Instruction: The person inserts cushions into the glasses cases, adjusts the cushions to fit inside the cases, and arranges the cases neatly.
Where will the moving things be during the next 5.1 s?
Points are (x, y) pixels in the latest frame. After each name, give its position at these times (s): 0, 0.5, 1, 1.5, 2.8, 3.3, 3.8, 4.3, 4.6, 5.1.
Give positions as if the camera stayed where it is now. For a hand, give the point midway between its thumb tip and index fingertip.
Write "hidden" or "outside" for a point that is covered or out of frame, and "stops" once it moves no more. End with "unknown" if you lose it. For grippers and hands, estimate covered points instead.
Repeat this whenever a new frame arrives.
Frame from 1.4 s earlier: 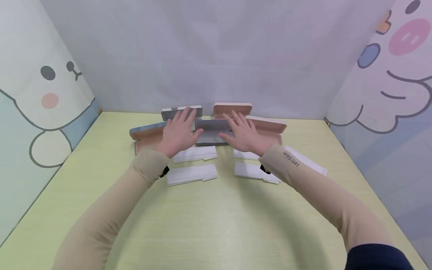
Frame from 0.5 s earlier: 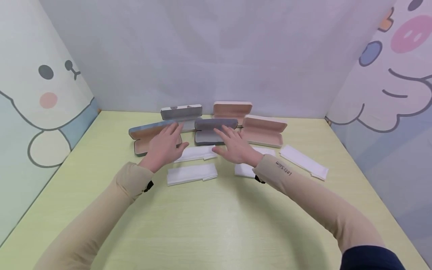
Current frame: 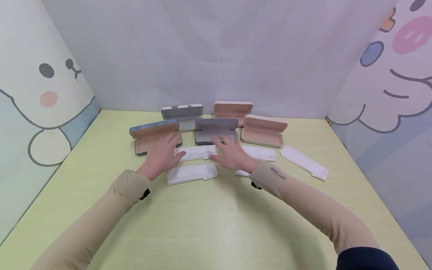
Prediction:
folded white cloth cushion: (193, 173) (193, 173) (193, 173) (192, 172) (192, 172) (187, 161) (178, 147) (167, 139) (162, 139) (159, 138)
left hand: (180, 143) (175, 156) (173, 165) (170, 173) (171, 173) (164, 161) (153, 147) (145, 138) (140, 137) (135, 138)
right hand: (210, 148) (209, 156) (209, 165) (211, 168) (212, 166) (207, 154) (197, 142) (186, 134) (182, 133) (177, 134)

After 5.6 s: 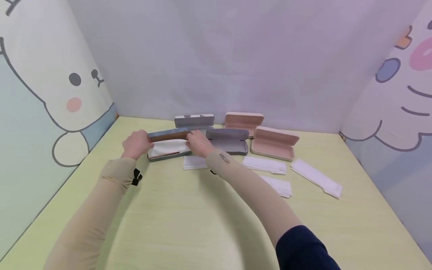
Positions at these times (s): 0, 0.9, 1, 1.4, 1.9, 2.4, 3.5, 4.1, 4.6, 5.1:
left hand: (148, 146) (149, 150) (148, 149) (147, 151) (148, 153) (144, 137) (146, 138) (148, 145) (148, 149) (149, 152)
right hand: (185, 143) (185, 144) (185, 143) (186, 143) (186, 142) (187, 128) (188, 130) (187, 135) (189, 139) (188, 145)

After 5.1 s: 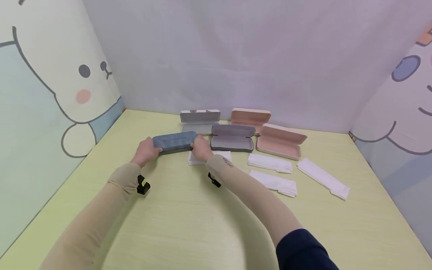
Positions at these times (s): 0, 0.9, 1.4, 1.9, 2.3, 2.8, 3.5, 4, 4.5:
blue glasses case: (175, 143) (172, 142) (159, 146) (152, 148) stops
left hand: (154, 147) (152, 149) (139, 153) (131, 157) (130, 157) (139, 130) (171, 122) (185, 129) (191, 139)
right hand: (193, 140) (189, 144) (177, 149) (170, 150) (171, 142) (182, 133) (209, 128) (223, 129) (229, 139)

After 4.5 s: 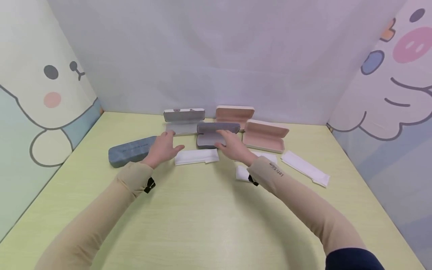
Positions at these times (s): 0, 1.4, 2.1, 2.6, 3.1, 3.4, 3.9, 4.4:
folded white cloth cushion: (196, 157) (197, 156) (197, 155) (199, 151) (210, 137) (216, 135) (217, 136) (218, 139)
left hand: (176, 139) (178, 157) (177, 157) (180, 149) (189, 136) (194, 133) (198, 133) (200, 138)
right hand: (215, 137) (212, 155) (213, 156) (218, 151) (229, 137) (234, 133) (235, 135) (233, 138)

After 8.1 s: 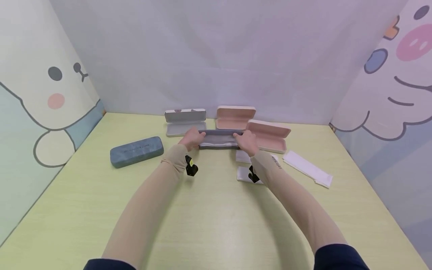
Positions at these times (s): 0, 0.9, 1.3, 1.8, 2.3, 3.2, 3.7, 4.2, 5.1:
dark gray glasses case: (220, 139) (219, 139) (218, 139) (214, 142) (204, 145) (178, 154) (168, 156) (167, 156) (165, 159)
left hand: (202, 135) (199, 137) (198, 142) (197, 147) (186, 155) (160, 167) (149, 170) (147, 170) (159, 132)
right hand: (236, 135) (237, 145) (236, 148) (233, 148) (225, 149) (200, 155) (191, 159) (189, 158) (230, 134)

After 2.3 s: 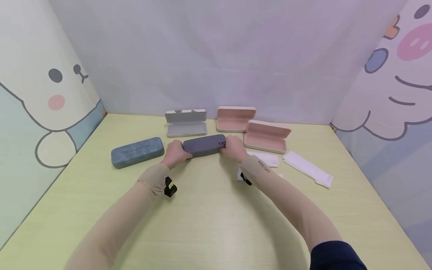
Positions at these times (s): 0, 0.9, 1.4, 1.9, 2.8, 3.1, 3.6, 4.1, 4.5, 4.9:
dark gray glasses case: (204, 146) (177, 155) (168, 157) (167, 157) (165, 160) stops
left hand: (187, 156) (160, 168) (149, 171) (147, 170) (159, 132) (184, 125) (218, 125) (239, 141) (241, 152) (238, 156)
right hand: (225, 150) (201, 156) (191, 159) (189, 159) (230, 134) (251, 132) (278, 137) (285, 149) (281, 157) (278, 160)

